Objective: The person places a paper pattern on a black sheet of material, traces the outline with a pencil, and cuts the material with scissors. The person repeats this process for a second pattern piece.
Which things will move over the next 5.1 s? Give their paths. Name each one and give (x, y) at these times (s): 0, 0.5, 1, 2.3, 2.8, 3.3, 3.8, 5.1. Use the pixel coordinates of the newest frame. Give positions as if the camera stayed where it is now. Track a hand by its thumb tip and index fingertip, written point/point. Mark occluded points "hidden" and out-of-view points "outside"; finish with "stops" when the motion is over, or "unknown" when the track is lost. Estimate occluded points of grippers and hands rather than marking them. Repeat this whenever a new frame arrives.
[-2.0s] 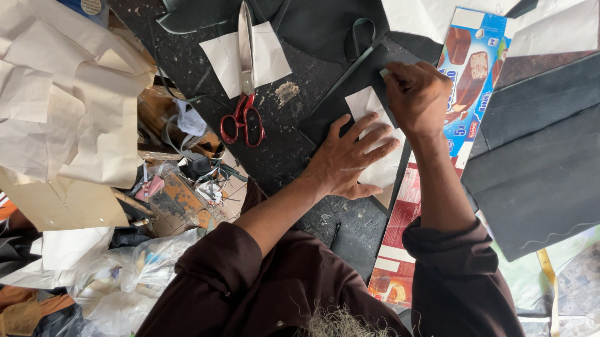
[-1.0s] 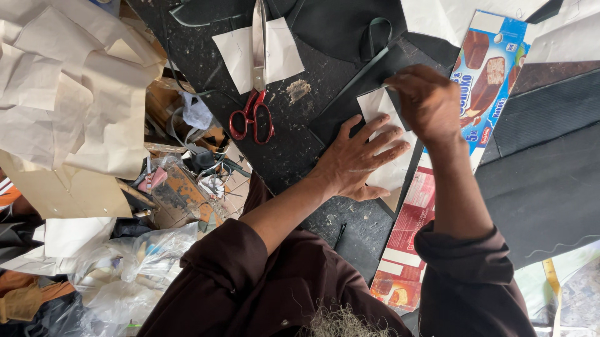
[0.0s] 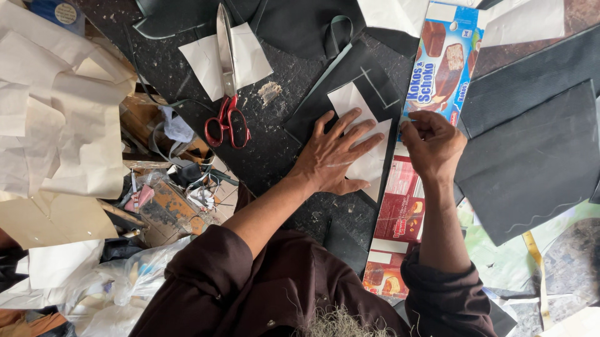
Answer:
small pale tailor's chalk: (406, 122) (417, 147) (444, 165) hidden (368, 173) (350, 144) hidden (328, 193)
left hand: (367, 185)/(379, 135) (366, 187)/(378, 136) (367, 184)/(379, 135) (361, 186)/(377, 136) (350, 148)/(366, 136) (361, 137)/(376, 115) (366, 141)/(388, 122) (361, 137)/(375, 144)
right hand: (407, 121)/(412, 115) (415, 148)/(422, 142) (443, 168)/(450, 161) (425, 129)/(426, 125) (370, 179)/(376, 172) (351, 151)/(356, 145) (325, 94)/(330, 90) (332, 187)/(338, 189)

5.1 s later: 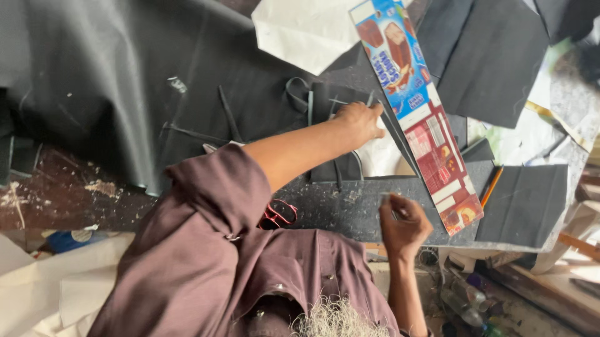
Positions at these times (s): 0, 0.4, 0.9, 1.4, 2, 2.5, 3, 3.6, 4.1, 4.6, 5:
small pale tailor's chalk: (385, 198) (385, 177) hidden hidden (417, 170) (439, 177) (423, 172) (392, 108) (392, 107) (374, 100) (369, 100)
left hand: (364, 134)/(377, 129) (365, 150)/(375, 130) (395, 156)/(371, 114) (396, 154)/(371, 113) (394, 155)/(377, 113) (360, 152)/(394, 153) (359, 150)/(395, 157) (356, 158)/(393, 156) (354, 160)/(394, 156) (357, 163)/(396, 156) (353, 168)/(371, 147)
right hand: (384, 191)/(389, 188) (385, 181)/(389, 175) (379, 180)/(381, 175) (391, 173)/(389, 170) (418, 168)/(416, 168) (437, 178)/(440, 176) (419, 173)/(421, 171) (394, 112)/(398, 105) (392, 113)/(395, 103) (377, 102)/(382, 99) (371, 103)/(376, 100)

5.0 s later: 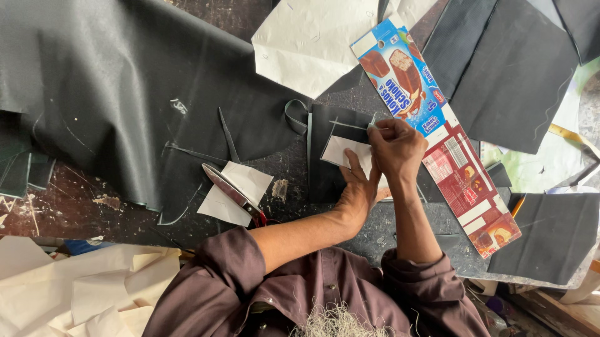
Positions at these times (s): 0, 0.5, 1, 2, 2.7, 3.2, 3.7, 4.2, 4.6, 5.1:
red-handled scissors: (246, 204) (246, 204) (246, 204) (246, 204) (246, 204) (246, 204) (254, 238) (318, 263) (481, 304) (507, 273)
small pale tailor's chalk: (372, 125) (458, 155) (464, 225) (583, 191) (572, 181) stops
white paper pattern with curved edge and brown tip: (356, 157) (356, 157) (356, 157) (356, 157) (311, 161) (317, 156) (322, 162) (309, 89) (274, 102) (264, 119)
flattened blue and red ice cream carton: (436, 136) (436, 136) (436, 136) (545, 88) (560, 93) stops
left hand: (355, 191)/(375, 170) (364, 183)/(401, 181) (369, 190)/(400, 166) (379, 181)/(373, 156) (312, 168)/(293, 146) (309, 152)/(309, 145) (314, 157)/(306, 138) (291, 115)/(273, 108) (289, 135)/(267, 114) (440, 237)/(440, 235)
right hand: (374, 128)/(380, 125) (449, 160)/(457, 156) (461, 228)/(467, 222) (580, 195)/(583, 191) (499, 230)/(510, 221) (340, 264)/(332, 254) (280, 241)/(279, 220) (323, 247)/(330, 236) (448, 286)/(453, 296) (444, 272)/(445, 262)

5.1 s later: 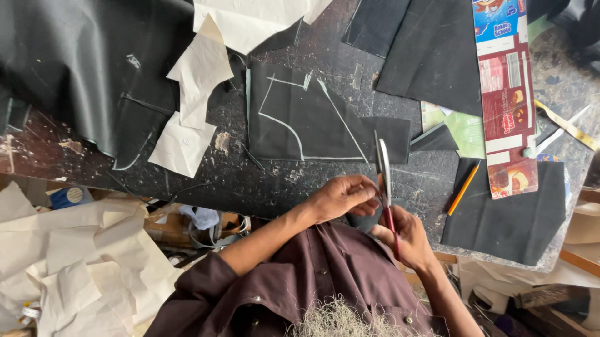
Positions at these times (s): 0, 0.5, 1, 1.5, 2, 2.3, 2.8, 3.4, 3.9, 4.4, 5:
red-handled scissors: (386, 197) (370, 191) (395, 212) (395, 209) (388, 189) (390, 189) (378, 181) (365, 159) (357, 146) (353, 136) (351, 221)
pointed black leather offcut: hidden hidden hidden hidden hidden hidden hidden hidden (377, 135) (384, 131) (416, 142)
left hand: (371, 195)/(373, 196) (361, 195)/(364, 188) (347, 159)/(344, 146) (332, 132)/(334, 101) (332, 131)/(334, 101) (332, 131)/(334, 100) (332, 131)/(329, 97) (329, 129)/(316, 92) (328, 126)/(309, 91) (323, 125)/(307, 91) (291, 110)/(310, 100)
right hand: (375, 232)/(385, 228) (346, 228)/(360, 210) (395, 239)/(397, 246) (422, 221)/(403, 245) (392, 211)/(402, 222) (388, 214)/(406, 222) (375, 203)/(391, 214) (360, 182)/(382, 194) (350, 169)/(375, 182) (348, 153)/(366, 166) (372, 238)/(371, 255)

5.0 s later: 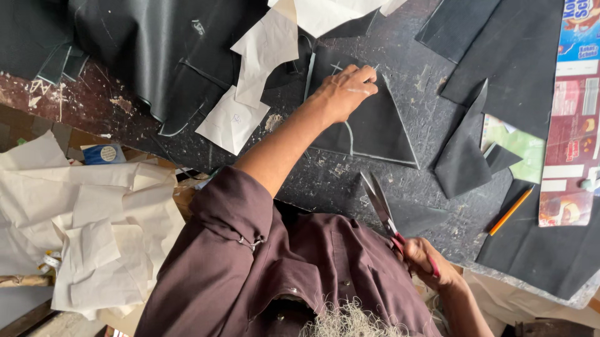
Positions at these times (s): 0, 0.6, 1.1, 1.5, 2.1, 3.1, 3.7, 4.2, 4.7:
red-handled scissors: (390, 225) (351, 192) (358, 193) (366, 186) (380, 170) (376, 139) (366, 131) (364, 198) (426, 236)
left hand: (347, 101)/(369, 94) (343, 100)/(371, 94) (342, 103)/(372, 93) (340, 103)/(373, 92) (347, 95)/(374, 94) (354, 96)/(375, 93) (350, 95)/(375, 92) (363, 101)/(369, 94) (390, 114)/(400, 116)
right hand: (410, 246)/(402, 262) (348, 208)/(343, 225) (345, 210)/(355, 227) (367, 204)/(372, 225) (380, 193)/(402, 205) (377, 160)/(402, 167) (365, 154)/(391, 152) (363, 230)/(383, 230) (412, 254)/(409, 266)

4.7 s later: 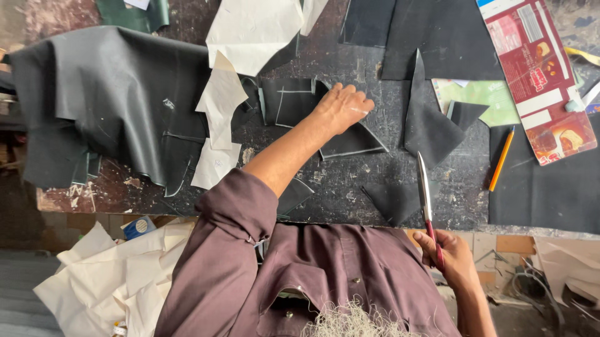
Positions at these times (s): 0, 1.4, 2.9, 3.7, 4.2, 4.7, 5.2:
red-handled scissors: (427, 213) (364, 173) (357, 143) (352, 120) (442, 141) (440, 146) (440, 147)
black leather piece with chalk outline: (333, 120) (320, 133) (320, 133) (320, 133) (320, 133) (321, 131) (293, 105)
pointed black leather offcut: (429, 122) (429, 122) (429, 122) (429, 122) (471, 132) stops
rectangular black leather panel with wavy chalk mark: (439, 39) (439, 39) (439, 39) (439, 39) (448, 25) (460, 51) (460, 51)
left hand: (347, 113)/(357, 111) (326, 120)/(322, 90) (327, 119)/(319, 87) (327, 119)/(321, 89) (329, 120)/(319, 83) (332, 119)/(319, 96) (270, 94)/(256, 101)
right hand: (418, 235)/(422, 248) (366, 187)/(368, 208) (343, 160)/(361, 179) (338, 137)/(358, 156) (417, 164)/(428, 181) (417, 170)/(438, 179) (417, 170)/(439, 180)

